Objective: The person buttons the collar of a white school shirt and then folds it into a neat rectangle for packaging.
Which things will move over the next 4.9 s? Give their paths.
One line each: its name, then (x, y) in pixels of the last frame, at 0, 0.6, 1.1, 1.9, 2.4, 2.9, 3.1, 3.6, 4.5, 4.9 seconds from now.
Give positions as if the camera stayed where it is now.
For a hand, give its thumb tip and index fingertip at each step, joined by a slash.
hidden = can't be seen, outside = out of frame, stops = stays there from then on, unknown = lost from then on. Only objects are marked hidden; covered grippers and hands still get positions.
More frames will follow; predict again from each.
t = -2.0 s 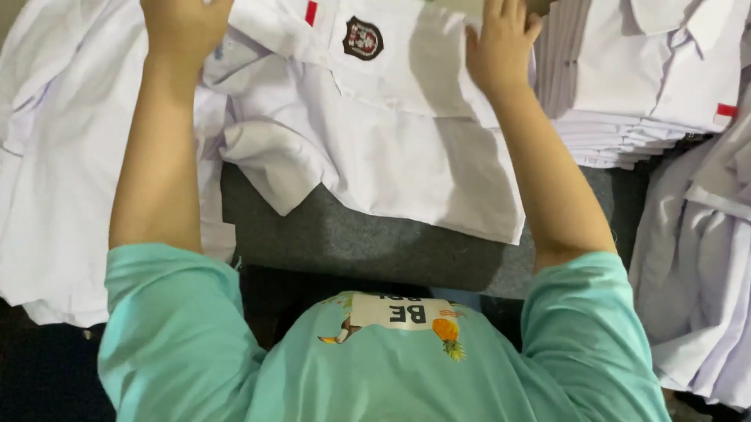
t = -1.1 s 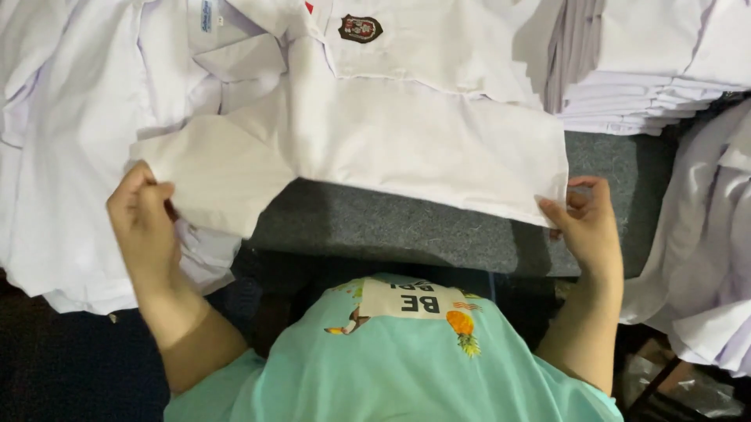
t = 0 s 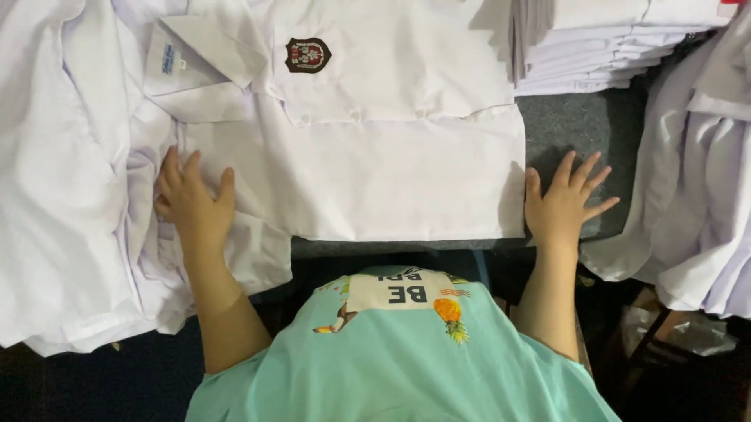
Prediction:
white school shirt with crest badge: (346, 115) (342, 116) (341, 114) (341, 111) (345, 113) (350, 111) (350, 112) (350, 115) (345, 116) (333, 141)
left hand: (231, 173)/(199, 156) (231, 173)/(205, 162) (229, 171)/(207, 161) (311, 150)/(301, 139) (454, 116)/(469, 97) (455, 76)/(452, 78) (465, 102)/(473, 84) (489, 132)/(491, 113) (207, 218)/(174, 222) (141, 260)/(149, 259)
right hand: (531, 170)/(572, 155) (494, 154)/(495, 152) (481, 159)/(486, 153) (519, 119)/(531, 115) (508, 123)/(522, 129) (518, 118)/(522, 135) (517, 120)/(522, 134) (511, 123)/(527, 120) (504, 196)/(528, 196) (536, 204)/(543, 227)

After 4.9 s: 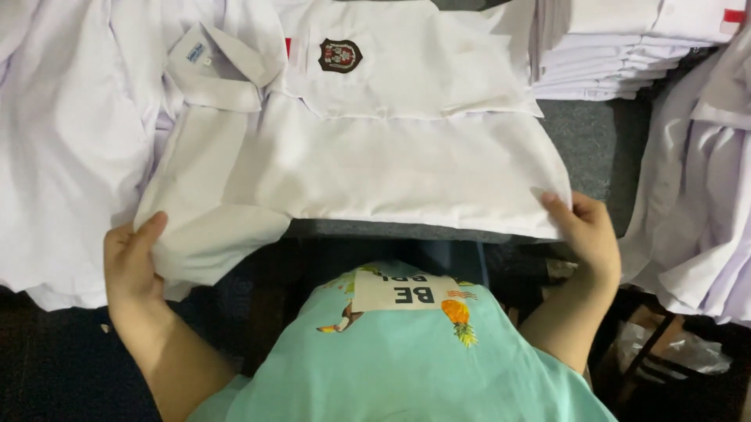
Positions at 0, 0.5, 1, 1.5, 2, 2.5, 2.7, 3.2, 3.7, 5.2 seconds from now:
white school shirt with crest badge: (358, 117) (352, 254) (356, 65) (358, 68) (341, 116) (345, 135) (347, 139) (350, 141) (350, 140) (358, 144)
right hand: (545, 196)/(550, 219) (648, 214)/(643, 225) (512, 68)/(517, 41) (513, 146)/(534, 129) (575, 169)/(584, 173) (527, 205)/(526, 198) (532, 219)/(536, 223) (368, 193)/(371, 156) (507, 159)/(525, 140) (456, 63)/(487, 32)

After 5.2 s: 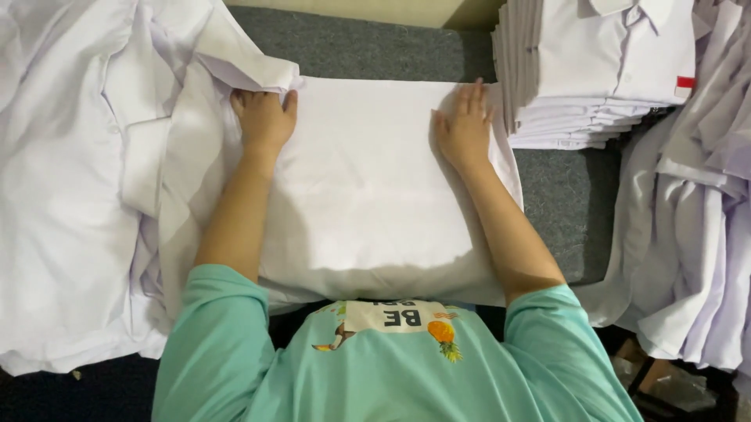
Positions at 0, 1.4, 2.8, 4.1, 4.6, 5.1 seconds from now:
left hand: (297, 94)/(275, 90) (292, 86)/(272, 69) (291, 88)/(271, 69) (272, 128)/(227, 106) (242, 101)/(223, 79) (260, 109)/(232, 88)
right hand: (438, 114)/(466, 86) (483, 92)/(484, 84) (460, 56)/(455, 56) (362, 115)/(358, 93) stops

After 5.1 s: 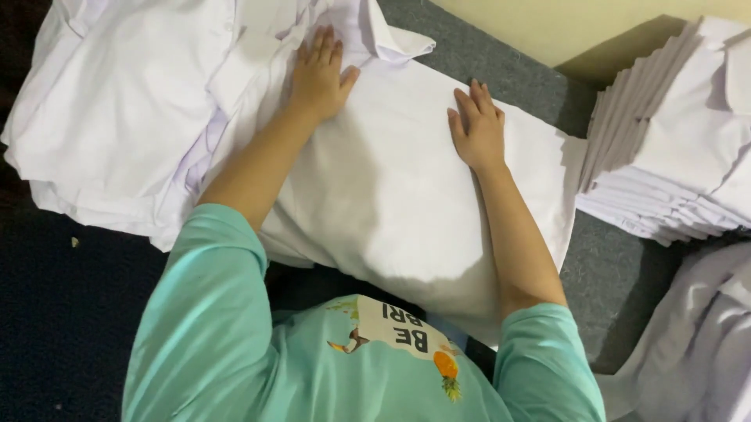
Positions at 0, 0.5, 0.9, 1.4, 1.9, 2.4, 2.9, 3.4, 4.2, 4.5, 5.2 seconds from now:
left hand: (357, 70)/(340, 41) (351, 91)/(350, 64) (353, 94)/(350, 64) (357, 95)/(349, 64) (379, 126)/(375, 96) (374, 129)/(371, 107) (371, 117)/(367, 103) (385, 123)/(372, 87) (375, 99)/(348, 59) (367, 98)/(335, 64) (363, 96)/(342, 63)
right hand: (452, 112)/(456, 91) (367, 114)/(372, 98) (402, 91)/(398, 91) (417, 77)/(417, 63) (337, 51)/(334, 36) (336, 52)/(325, 50) (304, 80)/(302, 75) (341, 47)/(335, 49) (396, 38)/(384, 42) (351, 66)/(353, 54) (515, 38)/(495, 52)

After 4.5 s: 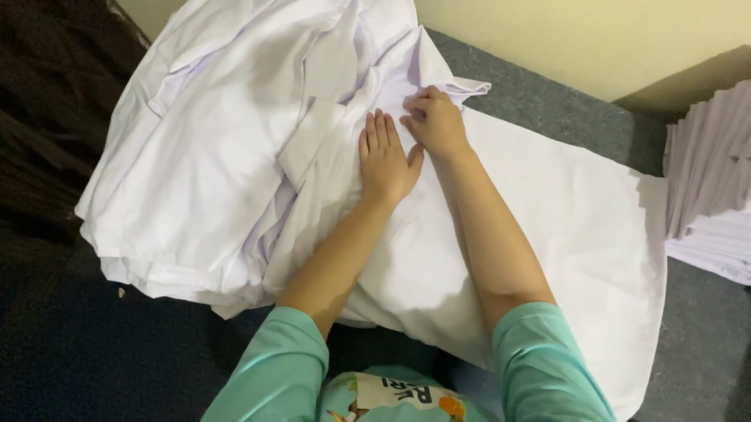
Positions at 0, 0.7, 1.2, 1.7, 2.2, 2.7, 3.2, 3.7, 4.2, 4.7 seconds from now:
left hand: (422, 151)/(388, 120) (420, 149)/(396, 119) (383, 138)/(365, 99) (372, 129)/(358, 91) (399, 136)/(388, 107) (419, 134)/(406, 106) (423, 132)/(401, 103) (422, 120)/(402, 97) (435, 131)/(423, 107) (444, 234)/(436, 197)
right hand: (404, 121)/(405, 109) (574, 81)/(553, 96) (386, 106)/(383, 96) (373, 105)/(373, 101) (540, 43)/(540, 28) (494, 63)/(488, 62) (544, 173)/(555, 152) (594, 195)/(627, 178) (558, 201)/(576, 176) (502, 283)/(521, 251)

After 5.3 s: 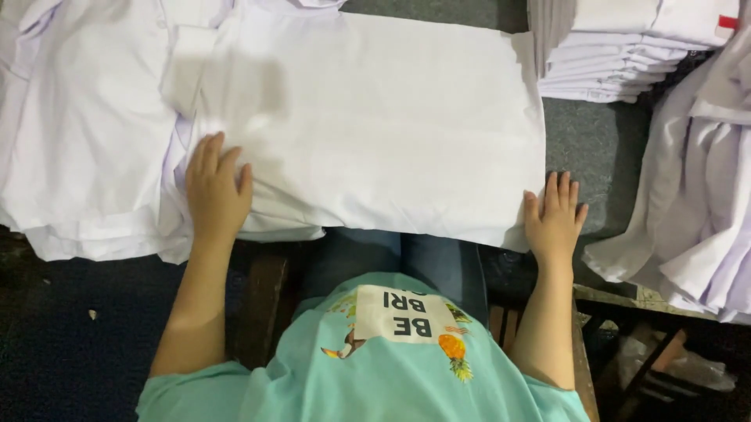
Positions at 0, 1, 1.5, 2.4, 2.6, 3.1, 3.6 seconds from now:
white school shirt with crest badge: (366, 127) (365, 127) (369, 130) (369, 93) (372, 107) (369, 99) (374, 122)
left hand: (247, 167)/(239, 151) (218, 190)/(192, 199) (227, 252)/(231, 262) (222, 62)/(237, 65) (206, 93)/(197, 80) (206, 136)/(195, 142) (231, 172)/(217, 153)
right hand: (529, 192)/(552, 176) (526, 223)/(547, 222) (528, 252)/(520, 246) (544, 162)/(541, 170) (544, 174)/(541, 179) (551, 177)/(553, 184) (565, 196)/(568, 197)

